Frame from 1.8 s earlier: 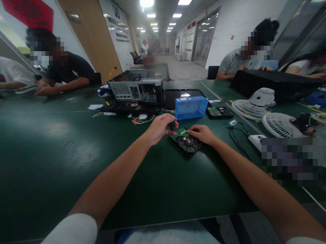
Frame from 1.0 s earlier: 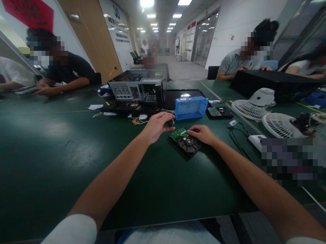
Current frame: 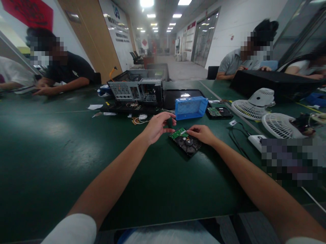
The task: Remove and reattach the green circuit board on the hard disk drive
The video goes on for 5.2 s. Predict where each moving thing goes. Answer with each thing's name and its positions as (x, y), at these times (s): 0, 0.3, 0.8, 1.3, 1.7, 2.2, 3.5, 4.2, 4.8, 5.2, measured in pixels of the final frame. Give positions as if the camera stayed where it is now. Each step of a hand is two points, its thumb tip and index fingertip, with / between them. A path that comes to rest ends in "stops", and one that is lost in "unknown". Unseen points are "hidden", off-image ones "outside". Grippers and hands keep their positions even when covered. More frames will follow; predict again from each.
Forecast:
left hand: (171, 116)/(175, 117) (171, 116)/(174, 118) (173, 118)/(177, 119) (173, 115)/(176, 119) (173, 115)/(177, 119) (169, 112)/(171, 116) (170, 112)/(169, 112) (171, 115)/(174, 116) (172, 114)/(174, 115) (173, 115)/(172, 115)

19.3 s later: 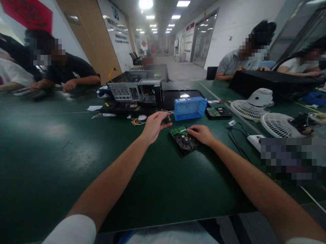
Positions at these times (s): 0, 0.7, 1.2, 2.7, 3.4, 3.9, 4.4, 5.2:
black hard disk drive: (185, 140) (185, 140) (185, 140) (182, 138) (161, 132) (124, 134) (75, 136) hidden
green circuit board: (178, 131) (178, 131) (178, 131) (178, 128) (159, 121) (121, 122) (72, 127) (88, 129)
green-handled screwdriver: (167, 120) (166, 119) (176, 123) (197, 136) (183, 129) (183, 134) (202, 134) (202, 135)
left hand: (168, 113)/(170, 115) (167, 112)/(169, 113) (175, 113)/(178, 115) (175, 130)/(177, 131) (151, 127)/(157, 126) (107, 130)/(125, 125) (62, 131)/(74, 129) unknown
right hand: (187, 130)/(187, 131) (190, 126)/(190, 131) (196, 124)/(193, 118) (187, 136)/(188, 137) (170, 130)/(172, 128) (173, 127)/(172, 130) (196, 126)/(193, 126) (195, 127)/(192, 127)

